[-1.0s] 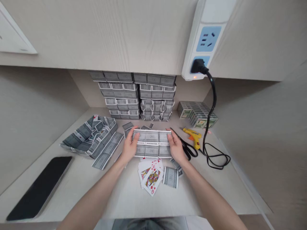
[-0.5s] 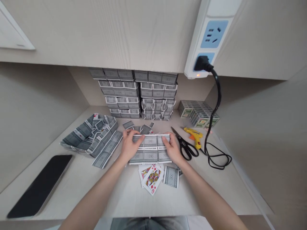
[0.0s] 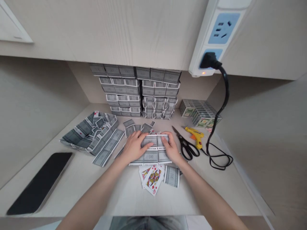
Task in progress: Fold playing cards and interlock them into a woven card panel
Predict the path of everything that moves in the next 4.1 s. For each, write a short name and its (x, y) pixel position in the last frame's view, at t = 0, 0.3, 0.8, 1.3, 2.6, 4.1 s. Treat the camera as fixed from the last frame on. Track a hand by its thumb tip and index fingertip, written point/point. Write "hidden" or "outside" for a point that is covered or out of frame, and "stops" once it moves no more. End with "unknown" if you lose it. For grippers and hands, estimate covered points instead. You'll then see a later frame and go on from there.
woven card panel: (151, 149) (151, 150) (155, 143) (156, 146) (156, 139) (155, 158)
left hand: (151, 144)/(149, 135) (152, 145)/(151, 136) (141, 134)/(143, 126) (159, 165)/(158, 134) (157, 154)/(154, 131) (146, 138)/(148, 139)
right hand: (164, 138)/(162, 135) (163, 139)/(162, 137) (169, 134)/(168, 131) (167, 135)/(166, 132) (167, 136)/(166, 127) (160, 141)/(158, 138)

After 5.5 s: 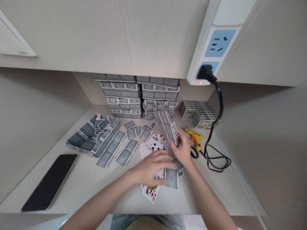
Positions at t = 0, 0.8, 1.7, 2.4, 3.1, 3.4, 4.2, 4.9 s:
woven card panel: (166, 128) (154, 139) (154, 142) (152, 145) (145, 155) (145, 150) stops
folded card strip: (111, 149) (110, 150) (139, 144) (183, 167) (169, 158) (164, 152) (169, 151) (168, 150)
left hand: (169, 186)/(176, 169) (133, 149)/(136, 144) (138, 158)/(137, 148) (147, 134)/(147, 136) (136, 153)/(138, 145) (155, 156)/(158, 144) (159, 162)/(158, 145) (160, 154)/(161, 144)
right hand: (172, 141)/(176, 130) (168, 148)/(165, 144) (159, 142)/(154, 146) (184, 160)/(181, 158) (170, 152)/(169, 149) (164, 148)/(165, 144) (167, 148)/(171, 148) (168, 147)/(168, 141)

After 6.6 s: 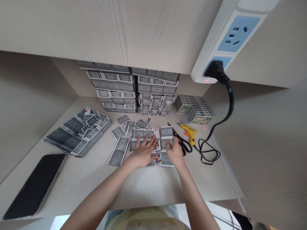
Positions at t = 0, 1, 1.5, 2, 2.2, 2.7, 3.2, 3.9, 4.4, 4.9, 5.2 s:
left hand: (158, 157)/(158, 140) (157, 150)/(158, 139) unknown
right hand: (168, 141)/(168, 137) (167, 140)/(167, 138) (166, 141)/(166, 138) (165, 141)/(165, 138) (165, 140)/(164, 137) (164, 138)/(163, 136) (164, 135)/(165, 134) (163, 135)/(162, 134) (163, 135)/(162, 135) (162, 135)/(161, 135) (161, 135)/(161, 135)

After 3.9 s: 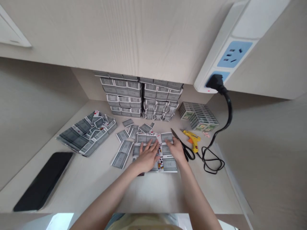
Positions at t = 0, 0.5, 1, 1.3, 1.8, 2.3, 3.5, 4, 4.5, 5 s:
woven card panel: (146, 151) (146, 152) (145, 151) (145, 152) (146, 153) (145, 153) (147, 152) (148, 158) (147, 160) (143, 149)
folded card strip: (168, 153) (168, 152) (167, 151) (167, 152) (166, 153) (164, 153) (159, 147) hidden hidden hidden
right hand: (167, 140)/(165, 139) (166, 140)/(165, 140) (165, 140)/(164, 139) (164, 140)/(164, 140) (167, 145)/(168, 137) (165, 145)/(165, 138) (162, 156)/(161, 148) (165, 152)/(160, 145) (162, 149)/(159, 145) (179, 145)/(176, 143)

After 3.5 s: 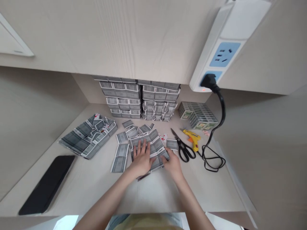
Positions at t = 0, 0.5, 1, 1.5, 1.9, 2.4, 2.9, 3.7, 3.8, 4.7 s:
woven card panel: (148, 152) (149, 158) (148, 160) (144, 149) (150, 163) (146, 163) (111, 169) stops
folded card strip: (120, 158) (120, 158) (120, 158) (120, 158) (120, 158) (120, 153) (105, 158) (132, 135) (131, 131) (128, 133)
clubs playing card: hidden hidden hidden hidden hidden hidden (148, 142) (156, 140) (155, 142) (149, 146)
left hand: (154, 159)/(150, 145) (155, 134)/(155, 134) (153, 145)/(155, 142) (131, 148)/(129, 149) (126, 165)/(130, 162) (121, 158)/(117, 145) (113, 158)/(100, 147) (137, 132)/(134, 126) (136, 129)/(135, 124) (131, 131)/(132, 126)
right hand: (163, 156)/(162, 148) (166, 152)/(161, 145) (162, 149)/(160, 145) (179, 144)/(176, 143) (171, 148)/(170, 141) (164, 152)/(161, 145) (146, 150)/(145, 145) (158, 142)/(160, 143) (157, 144)/(157, 143) (151, 148)/(149, 147)

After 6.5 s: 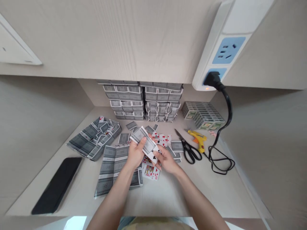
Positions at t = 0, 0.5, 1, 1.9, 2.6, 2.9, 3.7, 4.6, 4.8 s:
folded card strip: (143, 141) (136, 140) (111, 140) (121, 136) (120, 137) (125, 137) (134, 139) (160, 145) (158, 149)
clubs playing card: (153, 155) (151, 152) (132, 143) (141, 140) (140, 140) (144, 141) hidden hidden hidden
left hand: (148, 139)/(149, 137) (140, 138)/(141, 134) (111, 137)/(107, 132) (126, 133)/(125, 128) (126, 134)/(125, 129) (130, 135)/(130, 131) (138, 136)/(138, 134) (105, 150)/(103, 147) (107, 169)/(104, 170)
right hand: (154, 152)/(153, 154) (158, 145)/(152, 151) (138, 143)/(134, 136) (149, 155)/(151, 139) (150, 155)/(151, 139) (150, 154)/(153, 139) (148, 157)/(149, 140) (161, 146)/(159, 141) (158, 149)/(157, 144)

